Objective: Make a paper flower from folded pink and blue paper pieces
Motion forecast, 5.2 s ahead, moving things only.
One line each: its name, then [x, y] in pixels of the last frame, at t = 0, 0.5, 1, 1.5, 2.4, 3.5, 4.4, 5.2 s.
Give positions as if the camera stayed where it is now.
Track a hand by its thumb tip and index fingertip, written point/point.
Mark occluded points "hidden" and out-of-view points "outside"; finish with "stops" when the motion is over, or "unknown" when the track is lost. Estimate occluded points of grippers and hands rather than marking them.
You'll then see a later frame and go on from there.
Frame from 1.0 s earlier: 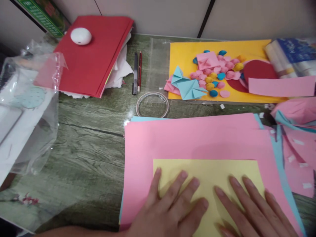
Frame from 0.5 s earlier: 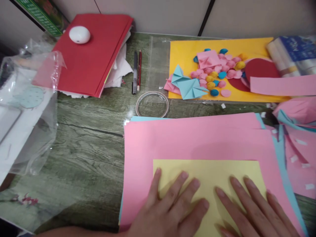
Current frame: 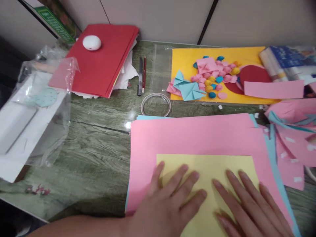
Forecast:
yellow paper sheet: [207, 196] [214, 212] [225, 215] [216, 217] [218, 220] [215, 226] outside outside
stack of large pink and blue paper sheets: [202, 171] [202, 171] [202, 171] [202, 171] [202, 171] [188, 173] [193, 182] [191, 183]
left hand: [192, 215]/[205, 195] outside/[207, 199] outside/[204, 197] outside/[205, 195] outside/[197, 196] [131, 178]/[132, 146] [116, 187]/[129, 153] [138, 170]/[144, 150]
right hand: [222, 212]/[216, 187] outside/[264, 233] outside outside outside outside/[295, 218] [286, 214]/[279, 201] [296, 219]/[267, 193]

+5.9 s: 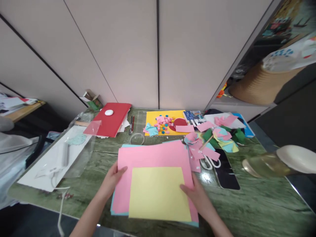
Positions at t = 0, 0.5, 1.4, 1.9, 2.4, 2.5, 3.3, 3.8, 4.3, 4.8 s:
yellow paper sheet: [159, 192] [163, 175] [161, 181] [162, 183] [158, 186] [159, 186] [163, 188] [160, 196] [159, 198] [158, 204]
stack of large pink and blue paper sheets: [155, 180] [162, 163] [165, 162] [164, 171] [160, 177] [162, 174] [158, 170] [154, 189] [152, 189] [149, 194]
left hand: [127, 167]/[128, 160] [124, 172]/[121, 160] [132, 172]/[129, 163] [128, 179]/[126, 167] [126, 171]/[125, 164] [126, 167]/[126, 162] [128, 172]/[130, 161] [128, 178]/[133, 174] [127, 177]/[132, 172] [124, 182]/[128, 178]
right hand: [182, 183]/[183, 169] [187, 182]/[192, 174] [182, 183]/[187, 173] [182, 185]/[187, 178] [182, 186]/[185, 182] [183, 183]/[185, 176] [184, 182]/[185, 171] [179, 188]/[176, 180] [176, 189]/[173, 182] [180, 191]/[176, 179]

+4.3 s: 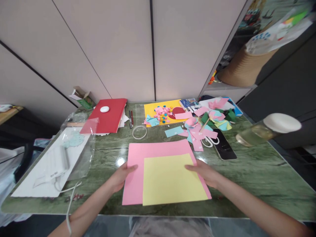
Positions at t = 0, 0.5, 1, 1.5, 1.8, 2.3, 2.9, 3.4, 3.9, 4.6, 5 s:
yellow paper sheet: [173, 178] [173, 182] [157, 198] [160, 190] [160, 181] [166, 172] [172, 167] [174, 167] [173, 166] [172, 166] [175, 166]
stack of large pink and blue paper sheets: [164, 172] [163, 176] [149, 188] [152, 181] [151, 174] [157, 165] [162, 161] [165, 161] [165, 161] [162, 160] [166, 161]
pile of pink paper scraps: [198, 134] [198, 134] [198, 134] [203, 128] [202, 128] [201, 130] [202, 127] [200, 130] stops
small blue paper strip: [174, 132] [174, 132] [174, 131] [185, 125] [183, 128] stops
left hand: [139, 165]/[141, 162] [136, 171]/[138, 167] [124, 179]/[126, 176] [127, 176]/[129, 172] [128, 170]/[130, 167] [136, 163]/[137, 159] [141, 159]/[141, 155] [143, 157]/[144, 154] [144, 156]/[143, 153] [141, 157]/[141, 152] [146, 156]/[145, 153]
right hand: [186, 166]/[182, 162] [191, 166]/[184, 159] [173, 148]/[170, 138] [185, 136]/[183, 128] [191, 150]/[185, 142] [197, 151]/[191, 141] [195, 140]/[193, 133] [197, 162]/[195, 153] [199, 162]/[197, 155] [198, 159]/[198, 150] [200, 161]/[198, 153]

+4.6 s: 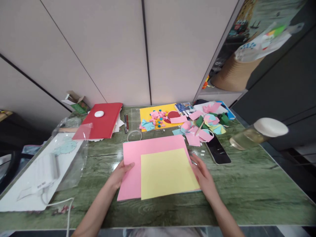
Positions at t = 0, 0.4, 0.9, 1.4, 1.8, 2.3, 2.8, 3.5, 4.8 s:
left hand: [135, 164]/[135, 159] [140, 163]/[139, 159] [136, 159]/[133, 153] [154, 184]/[157, 170] [154, 184]/[157, 170] [157, 185]/[158, 169] [158, 185]/[160, 170] [163, 202]/[168, 187] [154, 208]/[156, 189]
right hand: [193, 164]/[192, 155] [194, 167]/[192, 158] [196, 170]/[195, 160] [174, 189]/[172, 173] [167, 183]/[167, 166] [170, 183]/[173, 167] [198, 183]/[200, 170] [169, 198]/[168, 182] [171, 199]/[169, 186]

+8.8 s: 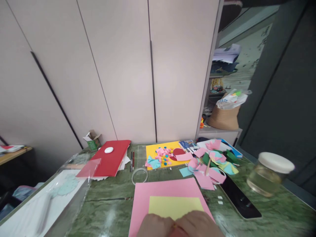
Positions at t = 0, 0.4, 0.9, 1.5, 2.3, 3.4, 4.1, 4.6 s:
yellow paper sheet: [176, 208] [174, 211] [180, 217] [185, 208] [183, 190] [180, 196] [173, 189] [181, 193]
left hand: [168, 228]/[168, 232] [172, 188]/[166, 200] [164, 186]/[163, 196] [172, 183]/[169, 189] [151, 167]/[151, 174] [171, 182]/[170, 176] [157, 169]/[158, 173] [168, 174]/[169, 178]
right hand: [179, 226]/[181, 230] [177, 189]/[178, 196] [177, 188]/[180, 197] [181, 183]/[180, 188] [208, 173]/[209, 177] [184, 177]/[182, 183] [210, 174]/[212, 181] [192, 174]/[189, 175]

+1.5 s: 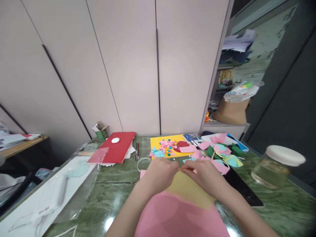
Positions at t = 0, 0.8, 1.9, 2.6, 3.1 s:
yellow paper sheet: [188, 190] [186, 174] [183, 179] [177, 173] [184, 176]
left hand: [176, 168]/[173, 174] [156, 152]/[156, 159] [175, 167]/[174, 162] [161, 155]/[162, 159] [172, 159]/[173, 163]
right hand: [184, 168]/[183, 174] [211, 159]/[212, 164] [187, 163]/[185, 169] [213, 162]/[215, 168] [195, 160]/[192, 161]

